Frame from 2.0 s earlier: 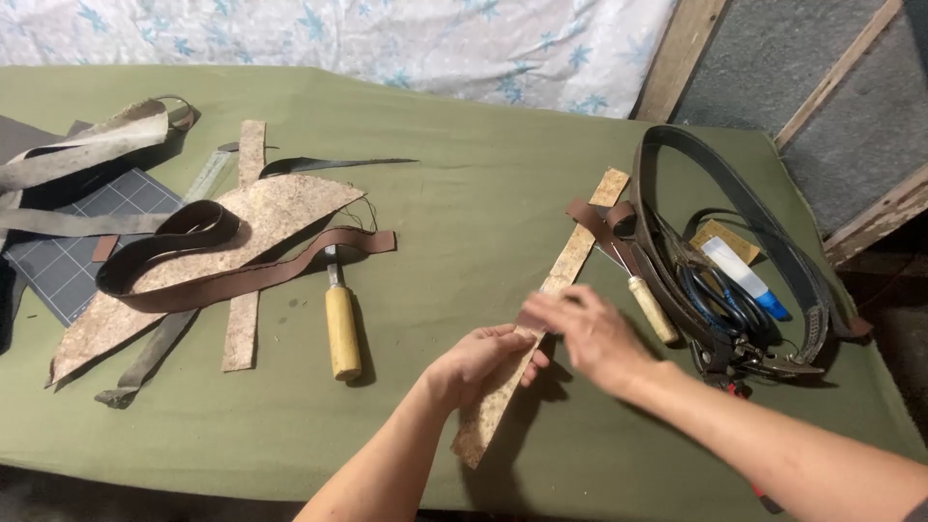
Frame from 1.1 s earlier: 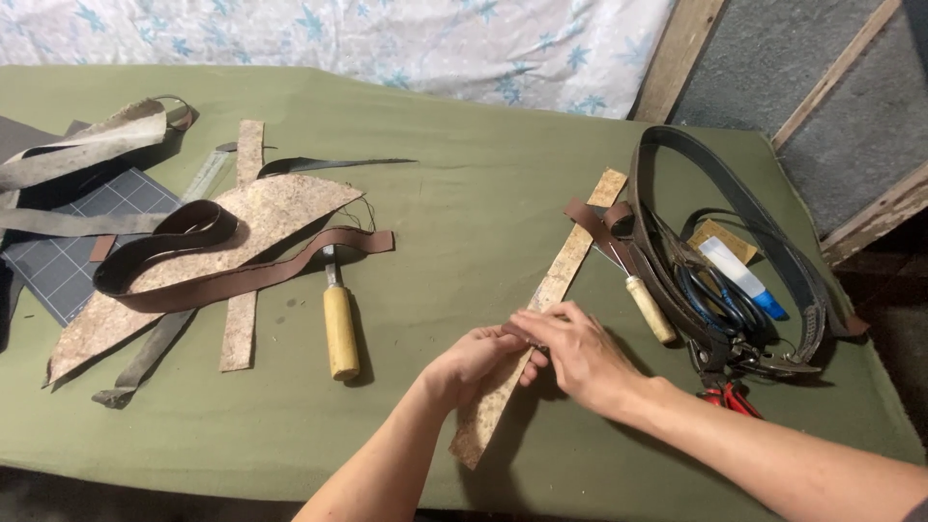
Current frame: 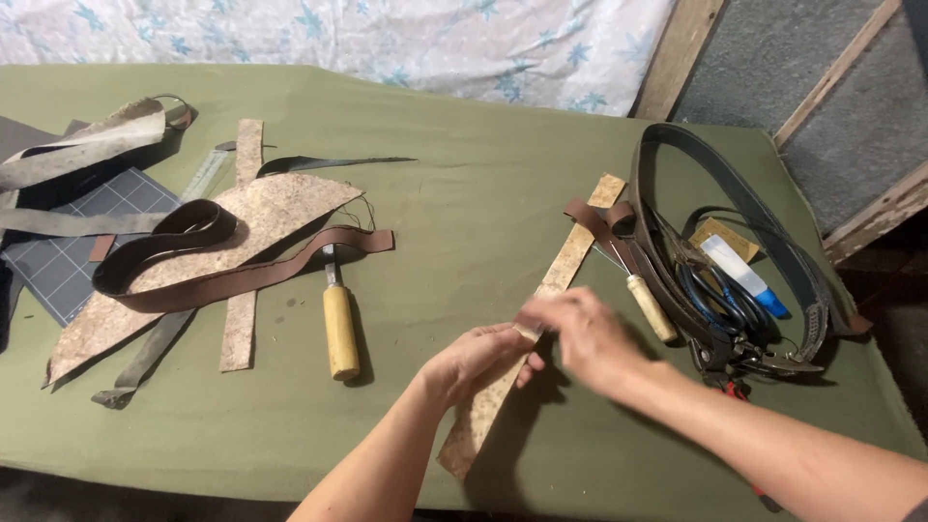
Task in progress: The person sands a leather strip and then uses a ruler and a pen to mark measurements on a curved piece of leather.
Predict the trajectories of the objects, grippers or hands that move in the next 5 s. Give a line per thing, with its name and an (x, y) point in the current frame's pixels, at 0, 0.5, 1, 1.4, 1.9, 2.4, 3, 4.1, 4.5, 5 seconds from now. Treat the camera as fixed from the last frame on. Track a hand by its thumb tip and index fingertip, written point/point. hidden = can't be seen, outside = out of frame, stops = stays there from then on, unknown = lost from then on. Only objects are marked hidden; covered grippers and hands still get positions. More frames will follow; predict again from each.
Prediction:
long mottled tan leather strip: (531, 331) (527, 334) (522, 339) (518, 348) (517, 350) (514, 356) (514, 357) (509, 364) (507, 368) (501, 375)
folded reddish-brown sandpaper: (532, 318) (524, 328) (530, 320) (535, 321) (539, 310) (546, 297) (544, 297) (547, 294) (537, 301) (523, 324)
right hand: (589, 317)/(549, 303) (563, 334)/(518, 323) (573, 324)/(527, 320) (577, 327)/(532, 322) (576, 319)/(529, 302) (582, 318)/(538, 302) (580, 304)/(537, 288) (592, 313)/(544, 285) (576, 312)/(534, 296) (570, 328)/(522, 320)

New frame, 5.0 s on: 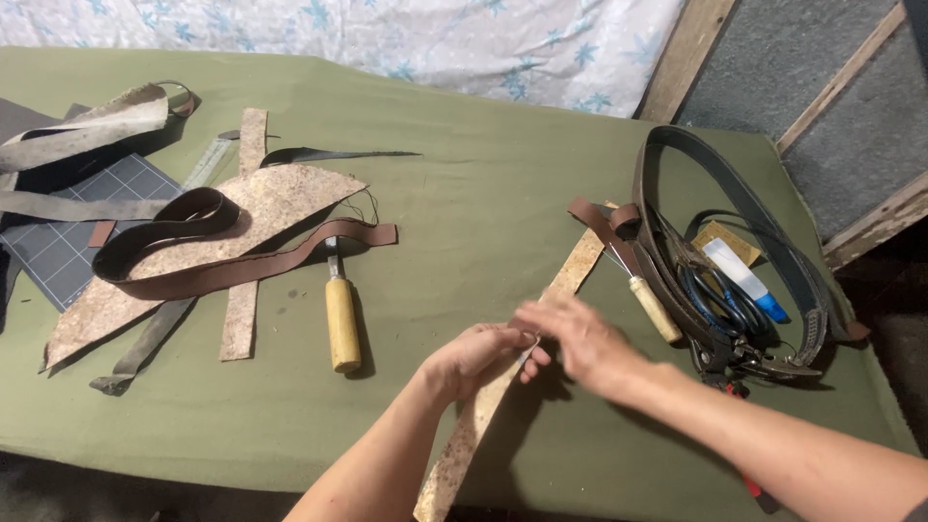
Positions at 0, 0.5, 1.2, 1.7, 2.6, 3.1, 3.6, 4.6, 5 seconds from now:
long mottled tan leather strip: (503, 374) (503, 377) (502, 377) (497, 382) (502, 381) (500, 382) (499, 385) (497, 386) (492, 390)
folded reddish-brown sandpaper: (526, 323) (541, 300) (549, 300) (558, 295) (555, 295) (536, 321) (546, 308) (557, 298) (535, 322)
left hand: (531, 340)/(542, 346) (539, 335)/(546, 345) (531, 338)/(538, 351) (549, 334)/(553, 345) (538, 342)/(547, 353) stops
right hand: (573, 329)/(526, 319) (576, 312)/(538, 293) (590, 318)/(549, 287) (595, 311)/(561, 288) (589, 308)/(556, 293) (571, 336)/(534, 313) (584, 315)/(543, 298) (593, 311)/(561, 298) (574, 335)/(535, 318)

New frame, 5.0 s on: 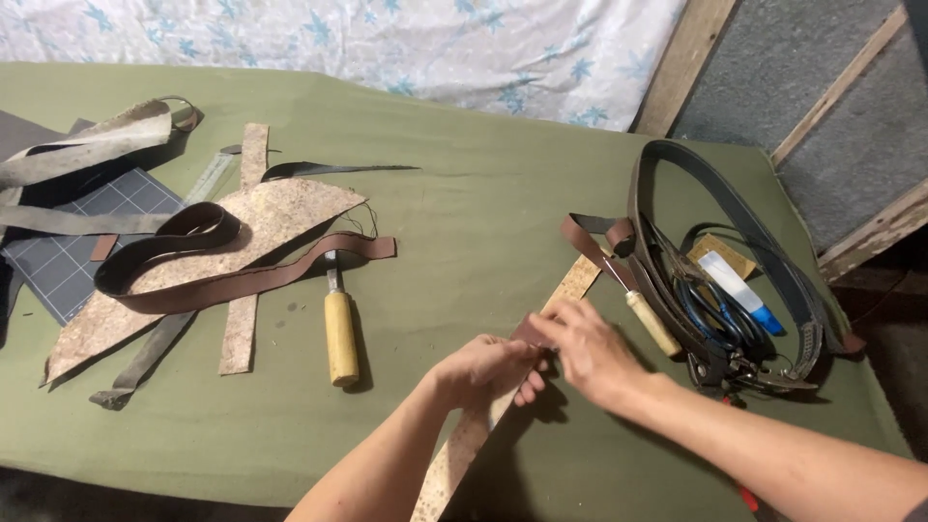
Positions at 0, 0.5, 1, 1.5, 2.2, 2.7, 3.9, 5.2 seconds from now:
folded reddish-brown sandpaper: (532, 332) (546, 313) (524, 342) (554, 307) (537, 326) (538, 328) (520, 331) (543, 315)
right hand: (571, 345)/(532, 328) (578, 339)/(548, 309) (565, 354)/(522, 337) (590, 326)/(556, 304) (568, 335)/(532, 325) (575, 340)/(534, 326) (561, 347)/(518, 326) (576, 328)/(545, 309)

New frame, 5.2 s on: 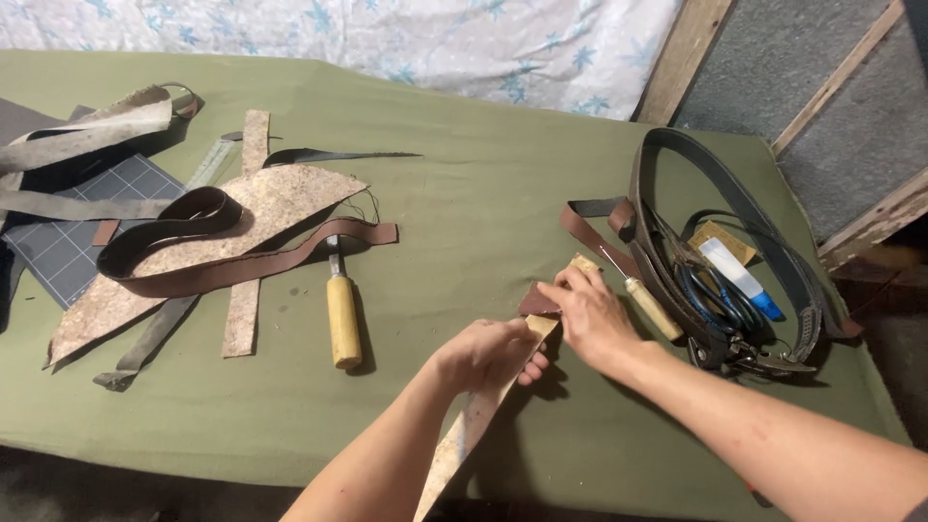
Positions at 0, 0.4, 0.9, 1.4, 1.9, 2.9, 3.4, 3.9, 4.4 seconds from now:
folded reddish-brown sandpaper: (539, 302) (546, 305) (519, 323) (556, 298) (529, 321) (536, 303) (533, 310) (543, 299) (530, 317)
right hand: (572, 314)/(542, 295) (584, 311)/(547, 294) (555, 342)/(521, 317) (590, 316)/(562, 291) (566, 334)/(527, 315) (568, 314)/(541, 303) (568, 323)/(530, 302) (575, 316)/(548, 296) (564, 343)/(538, 309)

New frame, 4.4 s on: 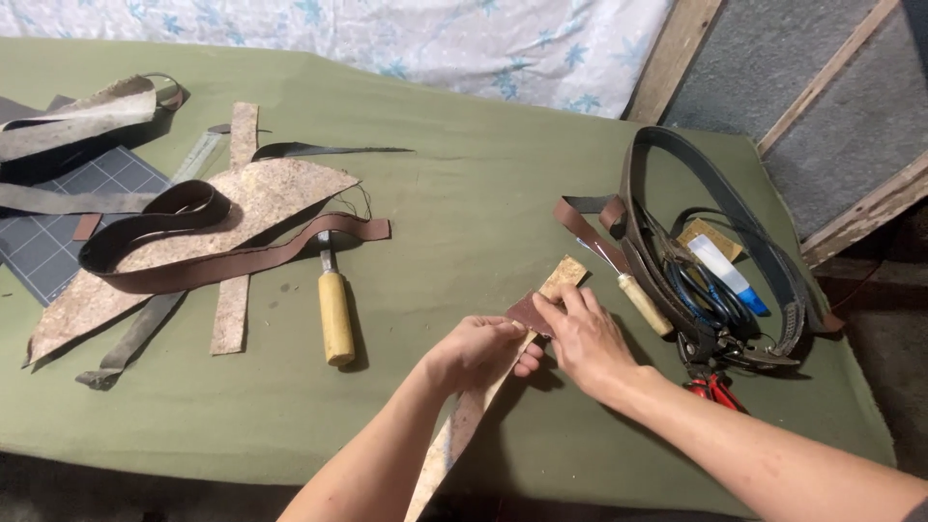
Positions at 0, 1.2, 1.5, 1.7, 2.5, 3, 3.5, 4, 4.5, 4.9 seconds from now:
long mottled tan leather strip: (470, 403) (469, 402) (471, 401) (472, 400) (492, 331) (530, 269) (546, 247) (521, 271) (535, 271) (546, 244)
folded reddish-brown sandpaper: (528, 313) (525, 316) (524, 316) (567, 284) (562, 323) (569, 308) (577, 266) (563, 305) (569, 318) (573, 291)
left hand: (525, 329)/(534, 337) (525, 334)/(534, 339) (528, 334)/(537, 339) (522, 337)/(531, 339) (536, 263)/(546, 256) (542, 185)/(523, 188) (555, 289)/(533, 281) (524, 302)/(517, 295) (554, 328)/(519, 302) (536, 323)/(544, 320)
right hand: (561, 340)/(536, 306) (567, 332)/(522, 308) (560, 335)/(526, 313) (582, 309)/(562, 284) (548, 316)/(532, 322) (537, 258)/(531, 272) (556, 220)/(549, 235) (535, 290)/(546, 324) (538, 296)/(538, 300) (554, 267)/(553, 256)

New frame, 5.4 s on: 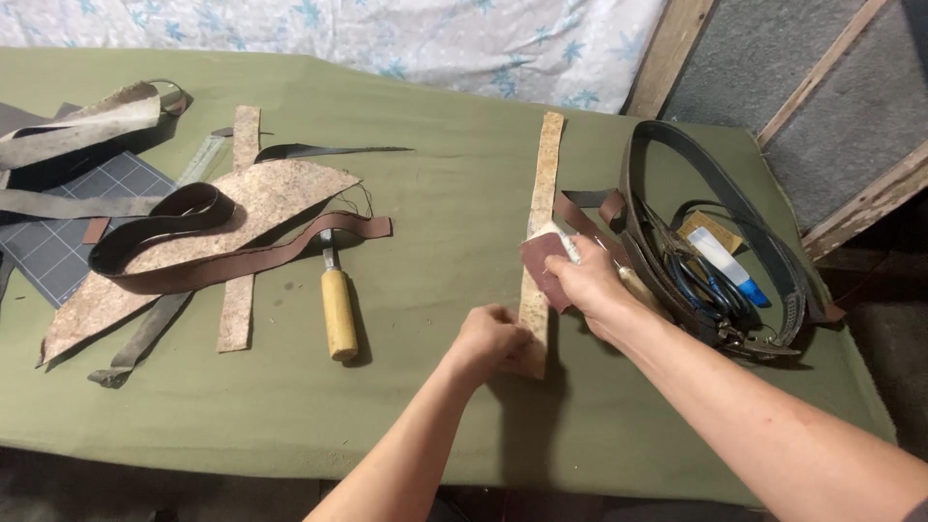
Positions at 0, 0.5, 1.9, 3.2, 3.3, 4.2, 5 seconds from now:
long mottled tan leather strip: (539, 232) (540, 247) (549, 267) (575, 157) (594, 152) (519, 242) (542, 267)
folded reddish-brown sandpaper: (548, 264) (501, 277) (480, 275) stops
left hand: (521, 330)/(519, 328) (500, 276)/(495, 283) (500, 308)/(465, 268) (498, 308)/(464, 268) (498, 308)/(464, 268) (553, 263)/(544, 262) (503, 322)/(487, 279)
right hand: (554, 260)/(556, 243) (534, 260)/(542, 263) (566, 327)/(559, 310) (571, 246)/(574, 227) (576, 238)/(575, 228) (556, 311)/(533, 291) (569, 335)/(559, 309)

